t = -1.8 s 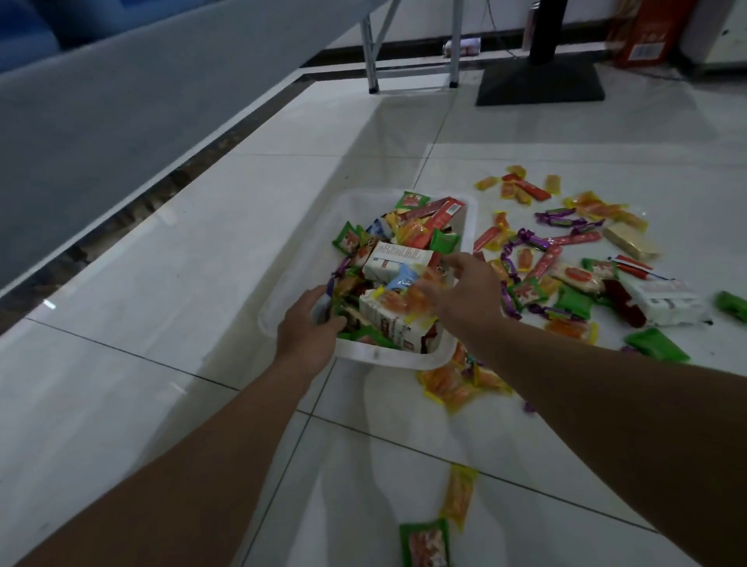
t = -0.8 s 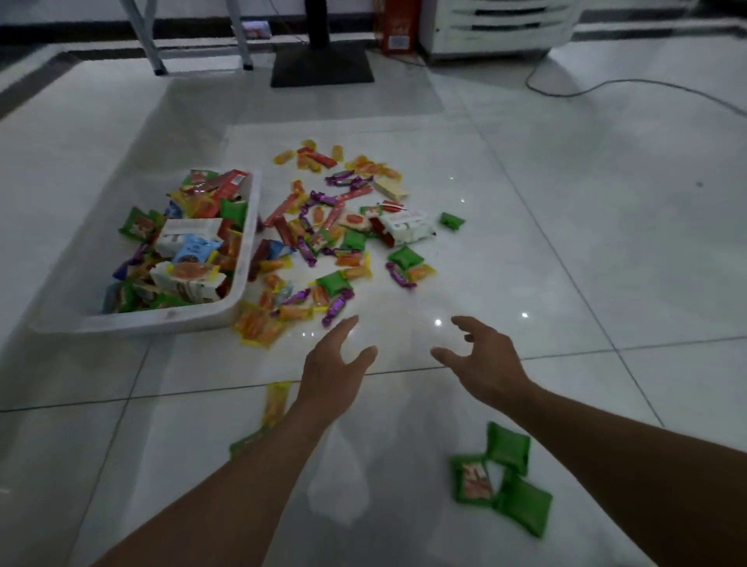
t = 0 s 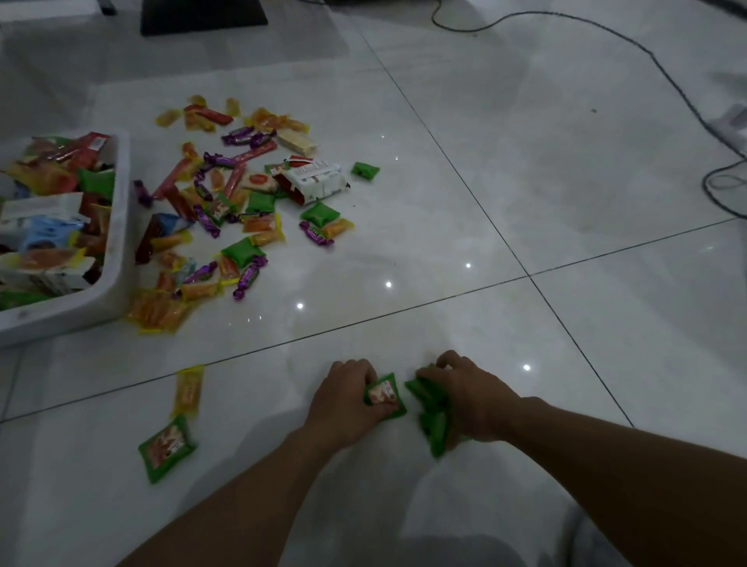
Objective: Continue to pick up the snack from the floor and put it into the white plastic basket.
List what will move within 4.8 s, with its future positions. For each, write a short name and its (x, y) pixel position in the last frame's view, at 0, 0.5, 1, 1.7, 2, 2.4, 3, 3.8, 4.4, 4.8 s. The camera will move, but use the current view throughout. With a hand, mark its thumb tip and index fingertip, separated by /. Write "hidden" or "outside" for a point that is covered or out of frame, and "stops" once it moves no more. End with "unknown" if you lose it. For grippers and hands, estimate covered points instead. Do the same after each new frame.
green snack packet with picture: (385, 395) (313, 360) (205, 286) outside outside hidden hidden hidden hidden hidden
pair of green snack packets: (432, 412) (393, 386) (288, 293) (52, 243) (15, 236) outside stops
green snack packet with picture: (166, 448) (166, 448) (166, 448) (166, 448) (166, 448) (166, 448) (166, 448) (161, 446) (106, 430) (26, 351)
yellow-wrapped orange candy: (188, 390) (188, 390) (188, 390) (188, 390) (188, 390) (188, 390) (188, 390) (185, 405) (142, 367) (57, 284)
left hand: (398, 407)/(375, 385) (326, 367)/(312, 348) (220, 284)/(200, 268) outside outside outside (75, 379)/(56, 360) (173, 435)/(147, 443) (97, 430)/(97, 429) (5, 345)/(14, 346)
right hand: (441, 441)/(418, 367) (389, 393)/(387, 362) (277, 306)/(290, 282) (14, 255)/(44, 235) outside/(5, 221) outside (109, 303)/(118, 292) (196, 402)/(169, 391) (145, 369)/(166, 358) (62, 289)/(92, 286)

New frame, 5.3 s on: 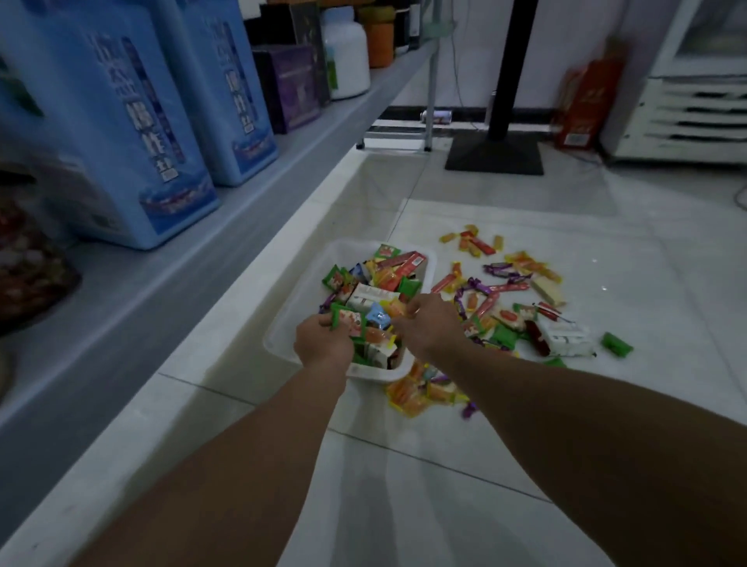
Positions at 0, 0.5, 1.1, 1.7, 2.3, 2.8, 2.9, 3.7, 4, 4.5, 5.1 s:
green snack packet with picture: (347, 321) (342, 306) hidden hidden hidden hidden hidden hidden hidden hidden hidden
yellow-wrapped orange candy: (396, 309) (383, 300) (391, 312) hidden hidden hidden hidden hidden hidden hidden hidden
left hand: (342, 317)/(340, 319) (341, 303)/(333, 298) (375, 285)/(359, 276) outside unknown
right hand: (393, 314)/(405, 318) (385, 305)/(391, 313) (421, 291)/(429, 274) outside outside outside outside outside outside (476, 180)/(462, 182) (472, 230)/(460, 233)

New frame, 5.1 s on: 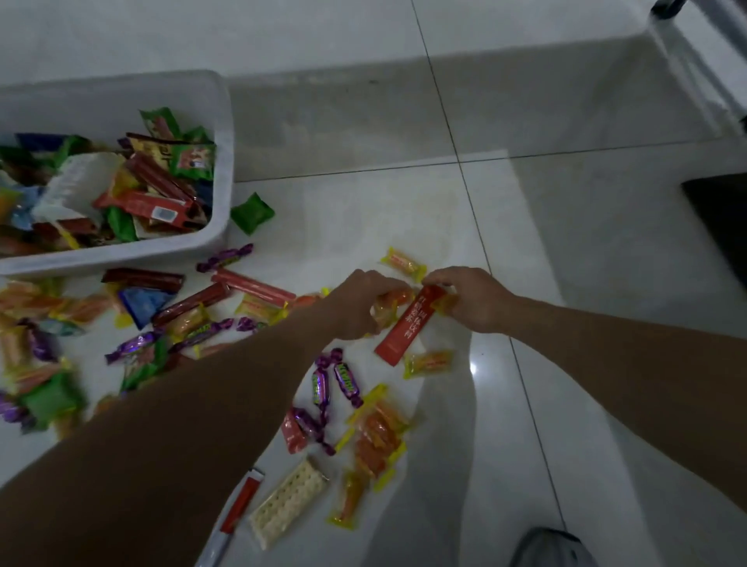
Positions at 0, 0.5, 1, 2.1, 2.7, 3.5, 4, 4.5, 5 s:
yellow-wrapped orange candy: (390, 306) (379, 312) (364, 305) (50, 166) (104, 175) (112, 182) stops
yellow-wrapped orange candy: (444, 303) (439, 316) (443, 311) (167, 165) (148, 149) (157, 160) stops
left hand: (375, 333)/(401, 285) (382, 327)/(379, 298) (364, 322)/(368, 293) (86, 186)/(37, 149) (98, 175)/(83, 152) (250, 217)/(231, 187) (342, 282)/(326, 250) (359, 299)/(345, 267) (379, 311)/(366, 277)
right hand: (437, 303)/(424, 283) (439, 325)/(417, 303) (450, 314)/(438, 309) (122, 154)/(143, 128) (114, 134)/(117, 108) (320, 207)/(333, 174) (397, 253)/(403, 222) (399, 271)/(401, 256) (400, 266)/(406, 260)

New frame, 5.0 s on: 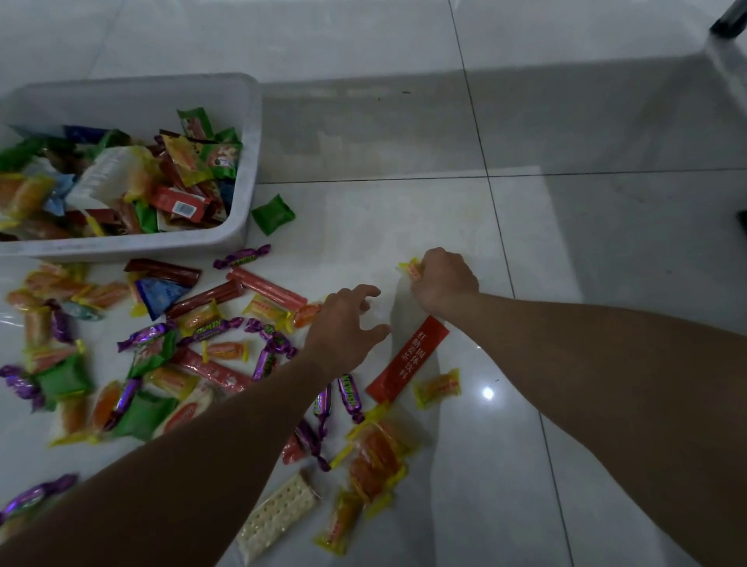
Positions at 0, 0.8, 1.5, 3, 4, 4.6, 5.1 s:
yellow-wrapped orange candy: (412, 269) (434, 243) (310, 171) hidden hidden hidden hidden
flat red snack sachet: (407, 360) (402, 307) (205, 160) hidden hidden hidden hidden
yellow-wrapped orange candy: (437, 387) (437, 387) (437, 387) (437, 387) (424, 367) (431, 335) (428, 307)
bunch of yellow-wrapped orange candies: (379, 443) (379, 443) (379, 443) (379, 443) (379, 443) (391, 452) (382, 375)
left hand: (390, 323)/(379, 287) (392, 320)/(383, 320) (218, 169)/(206, 174) (236, 169)/(212, 131) (373, 413)/(379, 349) (375, 452)/(398, 412) (388, 380)/(380, 367)
right hand: (416, 279)/(424, 273) (432, 253)/(432, 245) (297, 169)/(312, 158) (304, 204)/(322, 172) (433, 376)/(428, 359) (430, 355)/(434, 329) (425, 327)/(434, 303)

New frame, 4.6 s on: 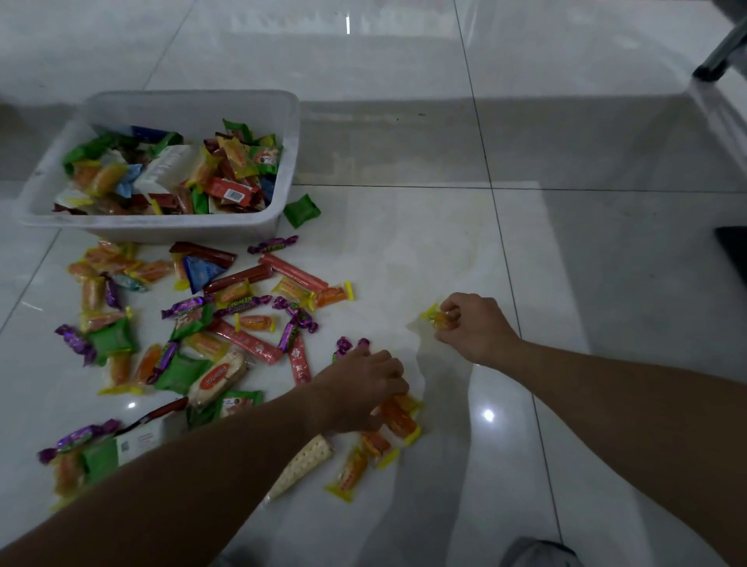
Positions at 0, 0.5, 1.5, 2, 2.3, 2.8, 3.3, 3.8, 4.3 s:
yellow-wrapped orange candy: (438, 316) (436, 291) (307, 174) (238, 125) (236, 116) (241, 129) hidden hidden hidden
bunch of yellow-wrapped orange candies: (398, 416) (393, 347) (217, 165) (168, 120) (174, 115) (156, 113) hidden hidden hidden
red snack stick and yellow candy: (293, 279) (293, 279) (293, 279) (293, 279) (293, 279) (293, 279) (293, 279) (293, 279) (277, 272)
left hand: (384, 415)/(405, 383) (398, 351)/(391, 342) (227, 170)/(210, 164) (176, 123)/(163, 120) (176, 107)/(159, 100) (171, 139)/(164, 129) (211, 243)/(196, 226) (201, 334)/(181, 306) (211, 334)/(193, 306)
right hand: (435, 334)/(440, 312) (433, 309)/(441, 289) (296, 178)/(305, 168) (228, 122)/(248, 115) (234, 119)/(240, 111) (249, 119)/(264, 98) (298, 241)/(312, 213) (295, 311)/(292, 258) (290, 288)/(290, 274)

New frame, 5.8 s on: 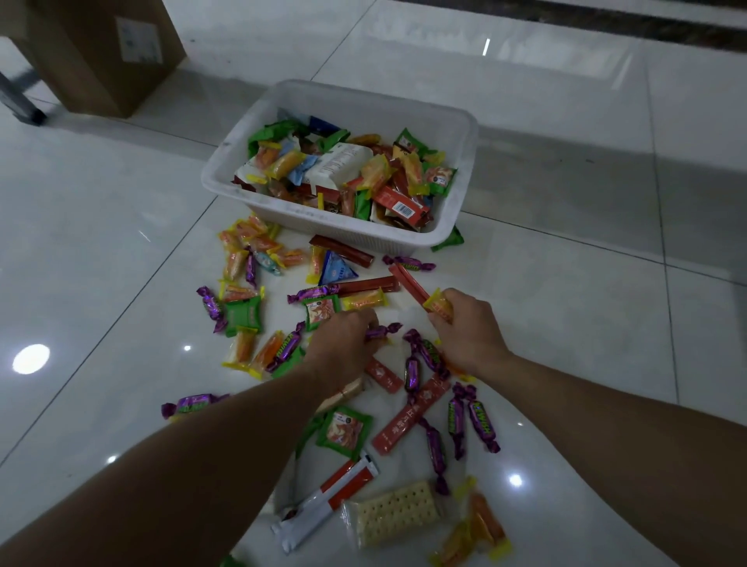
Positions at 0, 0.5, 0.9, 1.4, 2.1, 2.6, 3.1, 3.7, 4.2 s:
red snack stick and yellow candy: (421, 293) (430, 287) (428, 209) (389, 83) (414, 117) (410, 149) stops
purple-wrapped candy: (381, 332) (372, 323) (335, 232) (274, 99) hidden hidden hidden hidden hidden
left hand: (380, 337)/(376, 327) (371, 332)/(368, 335) (343, 241)/(337, 243) (282, 106)/(279, 118) (374, 117)/(358, 115) (383, 147)/(368, 138) (388, 192)/(368, 175) (386, 270)/(356, 252) (400, 282)/(373, 262)
right hand: (432, 308)/(438, 317) (440, 305)/(449, 314) (430, 230)/(440, 244) (388, 119)/(390, 128) (417, 134)/(422, 131) (445, 135)/(458, 118) (484, 186)/(500, 168) (451, 245)/(470, 215) (438, 259)/(439, 236)

